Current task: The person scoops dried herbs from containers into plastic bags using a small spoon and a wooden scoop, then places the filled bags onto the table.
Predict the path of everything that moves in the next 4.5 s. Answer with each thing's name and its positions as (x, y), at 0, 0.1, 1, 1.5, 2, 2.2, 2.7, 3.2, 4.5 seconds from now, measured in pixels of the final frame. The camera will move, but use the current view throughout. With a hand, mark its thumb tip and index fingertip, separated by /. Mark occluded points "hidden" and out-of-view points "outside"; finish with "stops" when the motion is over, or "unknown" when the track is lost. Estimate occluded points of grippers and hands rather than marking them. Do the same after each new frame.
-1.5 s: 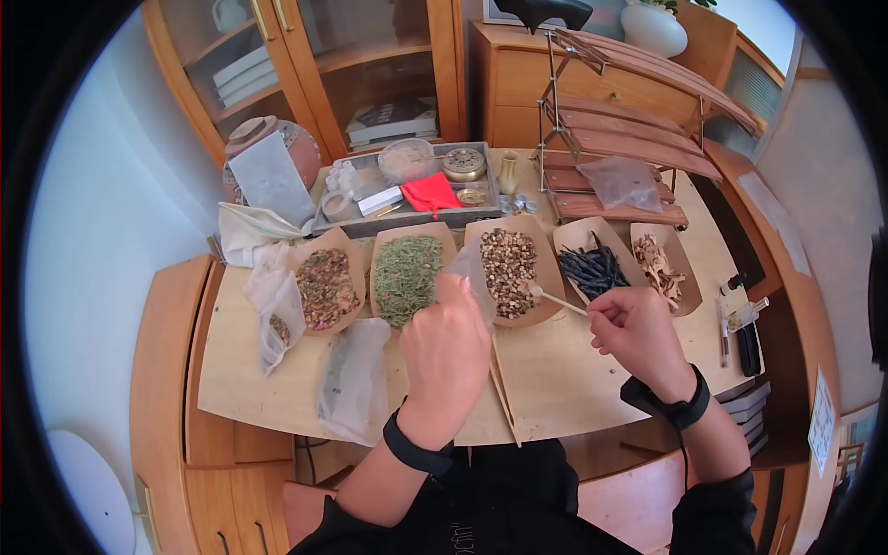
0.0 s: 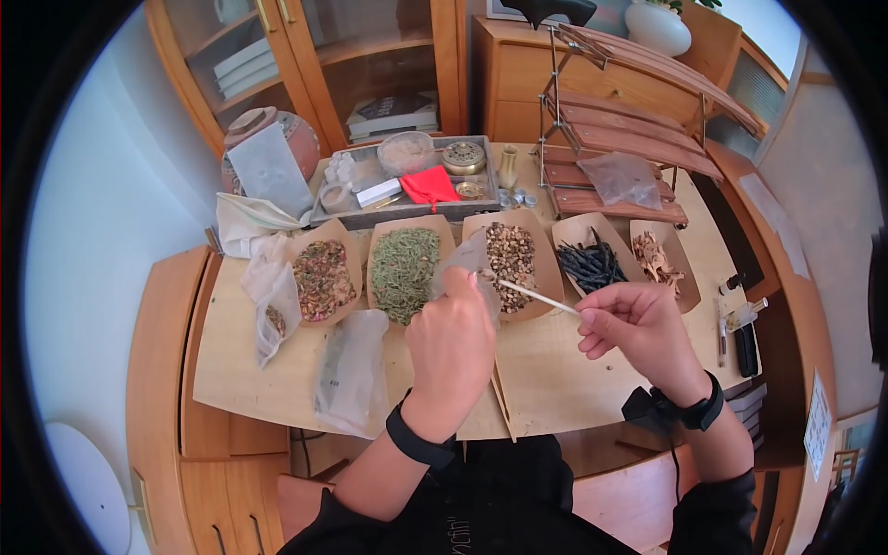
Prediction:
small long-handled spoon: (534, 296) (526, 299) (530, 289) (549, 279) (531, 296) (570, 282) (528, 295) (543, 282) (528, 289)
right hand: (587, 312)/(580, 311) (581, 319)/(575, 317) (559, 302)/(554, 301) (587, 297)/(581, 296) (590, 319)/(582, 316) (609, 305)/(604, 303) (557, 308)/(552, 309) (579, 301)/(571, 300) (554, 300)/(549, 301)

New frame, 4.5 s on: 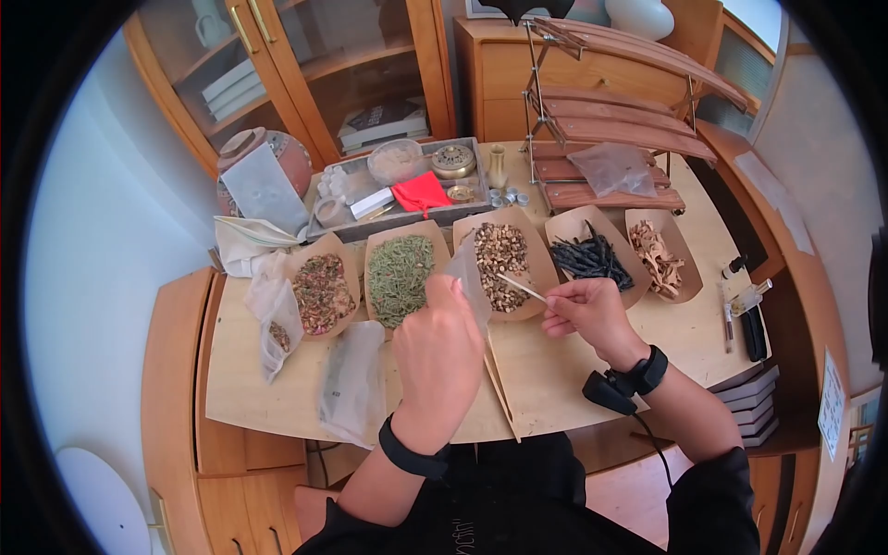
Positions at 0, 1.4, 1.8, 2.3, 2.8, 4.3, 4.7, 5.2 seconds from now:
small long-handled spoon: (523, 289) (557, 280) (529, 298) (530, 288) (547, 271) (551, 287) (541, 298) (525, 295)
translucent sachet bag: (468, 283) (464, 284) (468, 284) (467, 283) hidden (468, 332) (462, 348) (468, 315)
right hand: (550, 298)/(545, 299) (600, 303)/(595, 303) (558, 306)/(554, 310) (565, 304)/(557, 303) (604, 285)/(595, 286) (587, 297)/(582, 302) (577, 307)/(574, 311) (559, 303)/(552, 304)

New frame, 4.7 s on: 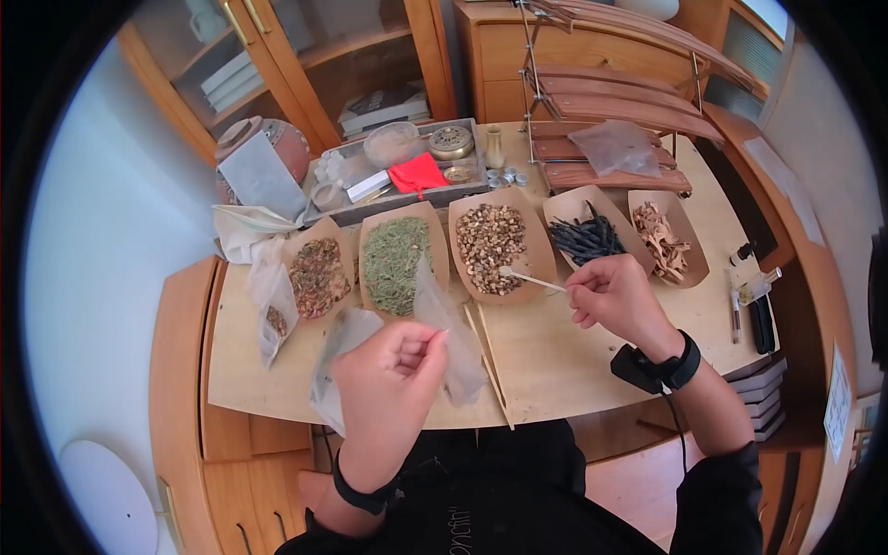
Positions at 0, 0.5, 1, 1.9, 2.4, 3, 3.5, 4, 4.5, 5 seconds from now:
small long-handled spoon: (536, 280) (520, 277) (536, 255) (548, 265) (521, 264) (534, 256) (530, 259) (519, 271) (525, 263) (521, 282)
translucent sachet bag: (448, 332) (457, 297) (450, 289) (451, 287) (451, 288) (447, 287) stops
left hand: (439, 338)/(434, 338) (465, 312)/(458, 313) (466, 296)/(458, 299) stops
right hand: (573, 290)/(570, 294) (555, 286)/(549, 286) (582, 271)/(574, 270) (583, 277)/(579, 278) (553, 275)/(547, 275) (585, 275)/(576, 272) (590, 297)/(584, 290) (548, 281)/(545, 285) (558, 277)/(552, 276) (587, 307)/(577, 303)

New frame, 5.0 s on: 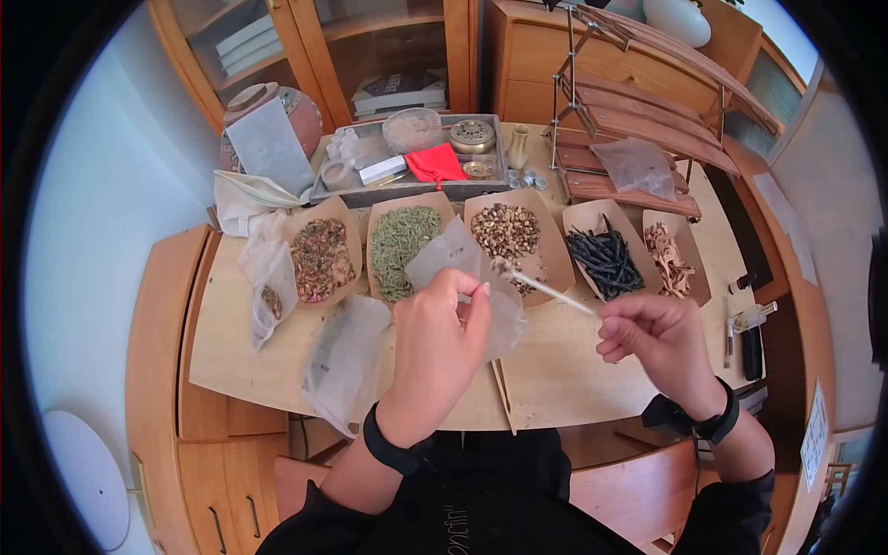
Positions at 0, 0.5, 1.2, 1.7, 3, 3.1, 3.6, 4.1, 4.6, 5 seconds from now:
small long-handled spoon: (548, 290) (563, 276) (530, 273) (558, 268) (535, 272) (535, 270) (554, 275) (552, 279) (532, 283) (535, 275)
right hand: (611, 322)/(600, 317) (604, 295)/(596, 294) (564, 290)/(557, 289) (603, 296)/(593, 291) (565, 287)/(558, 286) (569, 286)/(561, 286) (613, 301)/(600, 296) (615, 325)/(608, 313) (563, 300)/(557, 300) (568, 292)/(561, 292)

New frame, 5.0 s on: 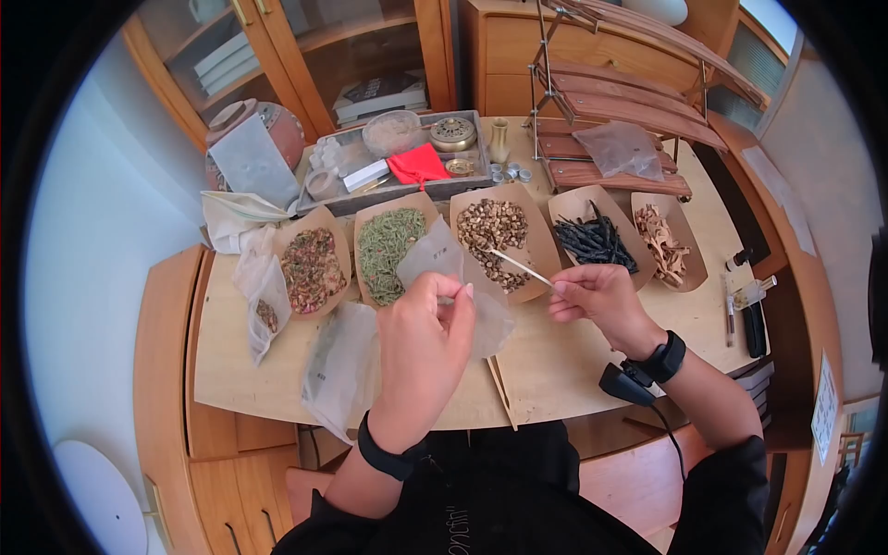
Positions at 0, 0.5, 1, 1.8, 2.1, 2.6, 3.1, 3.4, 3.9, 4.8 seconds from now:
small long-handled spoon: (523, 268) (532, 284) (553, 264) (524, 267) (547, 259) (536, 254) (518, 264) (520, 263) (538, 283) (518, 258)
right hand: (559, 282)/(551, 283) (594, 307)/(582, 306) (595, 283)/(588, 282) (556, 283)/(549, 281) (592, 282)/(582, 278) (604, 294)/(597, 286) (550, 278)/(546, 281) (553, 279)/(546, 279) (598, 308)/(586, 303) (546, 272)/(542, 274)

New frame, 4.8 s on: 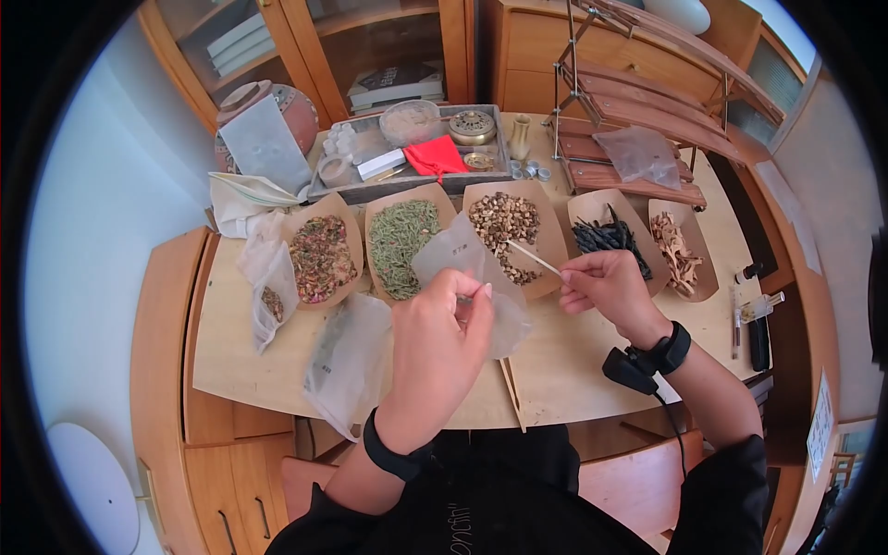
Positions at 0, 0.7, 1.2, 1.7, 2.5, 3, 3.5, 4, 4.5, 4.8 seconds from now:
small long-handled spoon: (536, 258) (547, 253) (544, 305) (555, 251) (541, 252) (550, 293) (563, 253) (529, 261) (538, 257) (566, 265)
right hand: (563, 274)/(559, 275) (582, 276)/(573, 273) (606, 333)/(595, 329) (591, 271)/(584, 271) (580, 271)/(572, 269) (617, 320)/(604, 314) (603, 272)/(598, 272) (557, 272)/(551, 274) (571, 276)/(564, 273) (614, 286)/(602, 284)

